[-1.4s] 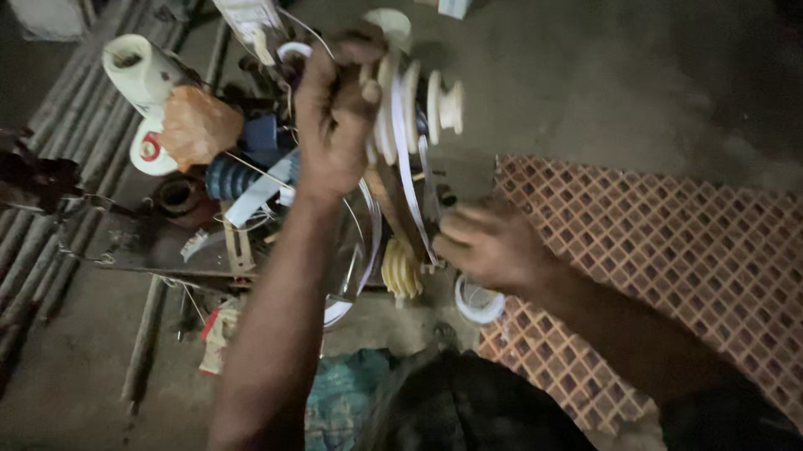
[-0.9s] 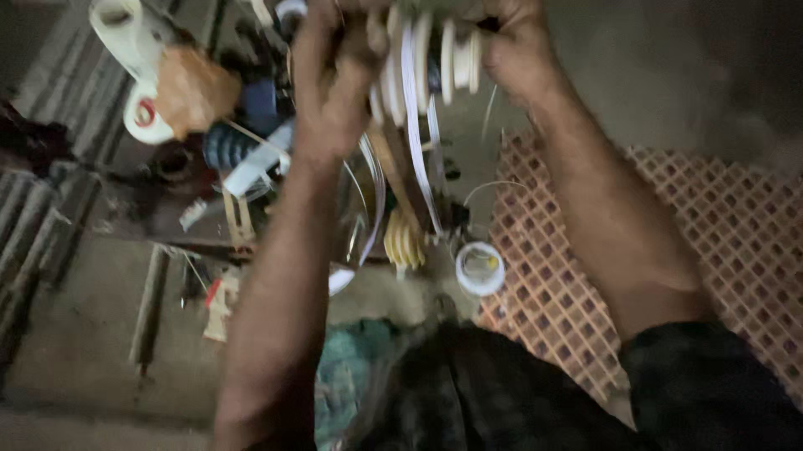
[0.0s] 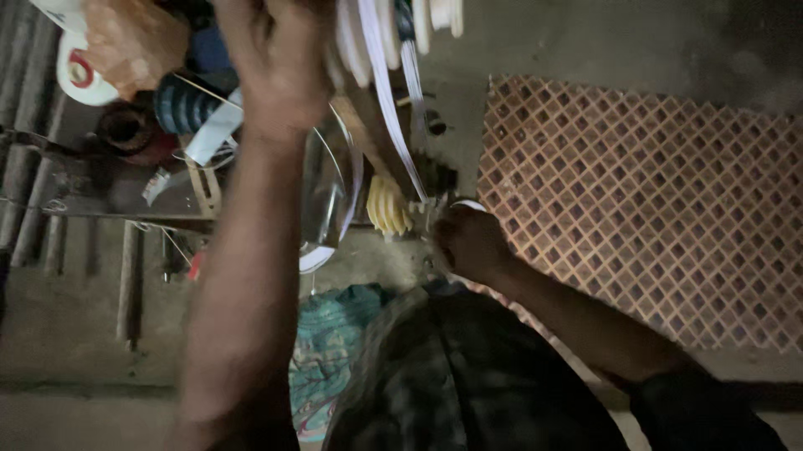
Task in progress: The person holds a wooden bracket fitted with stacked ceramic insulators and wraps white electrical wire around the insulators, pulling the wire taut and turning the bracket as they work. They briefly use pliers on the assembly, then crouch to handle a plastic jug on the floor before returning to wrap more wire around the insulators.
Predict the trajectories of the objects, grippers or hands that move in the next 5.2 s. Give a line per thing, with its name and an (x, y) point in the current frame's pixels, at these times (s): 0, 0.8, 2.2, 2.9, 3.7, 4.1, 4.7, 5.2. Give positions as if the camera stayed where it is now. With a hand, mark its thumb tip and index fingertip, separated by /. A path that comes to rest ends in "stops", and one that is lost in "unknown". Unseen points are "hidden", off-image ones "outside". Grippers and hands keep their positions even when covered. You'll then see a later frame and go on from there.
wooden bracket with stacked cream insulators: (366, 69) (360, 38) hidden (367, 54) (363, 71) (350, 64) (358, 60) (357, 75)
white electrical wire: (419, 195) outside (419, 188) (482, 6) (419, 195) (359, 84) (473, 30) (421, 115)
left hand: (311, 2)/outside outside unknown
right hand: (435, 239)/(441, 235) (375, 35)/outside (425, 225)/(432, 222) outside (420, 231)/(423, 225) (360, 95)/(384, 69) outside (421, 113)/(433, 114)

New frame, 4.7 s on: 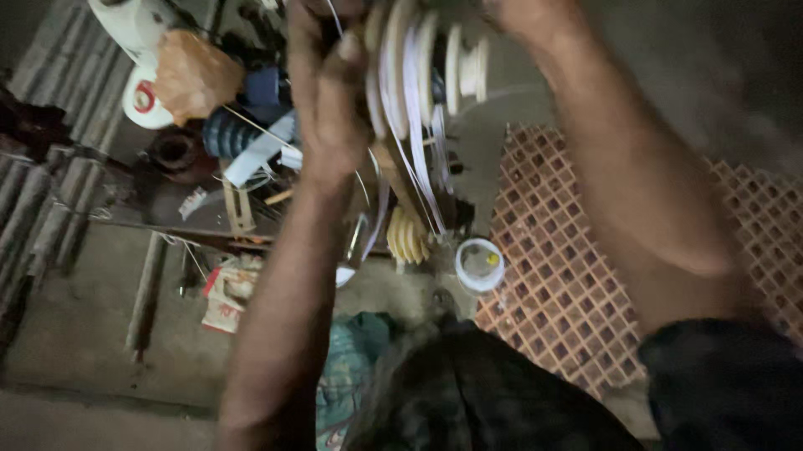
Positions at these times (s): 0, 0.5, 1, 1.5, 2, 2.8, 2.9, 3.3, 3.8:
wooden bracket with stacked cream insulators: (401, 113) (397, 124) (395, 123) (394, 126) (394, 130) (400, 126) (401, 125) (395, 116) (395, 111)
white electrical wire: (499, 90) (445, 159) (467, 122) (490, 149) (489, 177) (439, 228) (442, 228) (432, 205) (399, 128)
left hand: (350, 54)/(354, 15) (324, 54)/(334, 23) (326, 53)/(334, 20) (327, 64)/(331, 24) (321, 62)/(326, 25) unknown
right hand: (446, 10)/outside (446, 157)/(457, 159) (460, 136)/(481, 138) (467, 188)/(488, 195) (470, 147)/(489, 147) (438, 247)/(449, 245) (437, 263)/(443, 258) (443, 244)/(446, 237) (398, 141)/(465, 112)

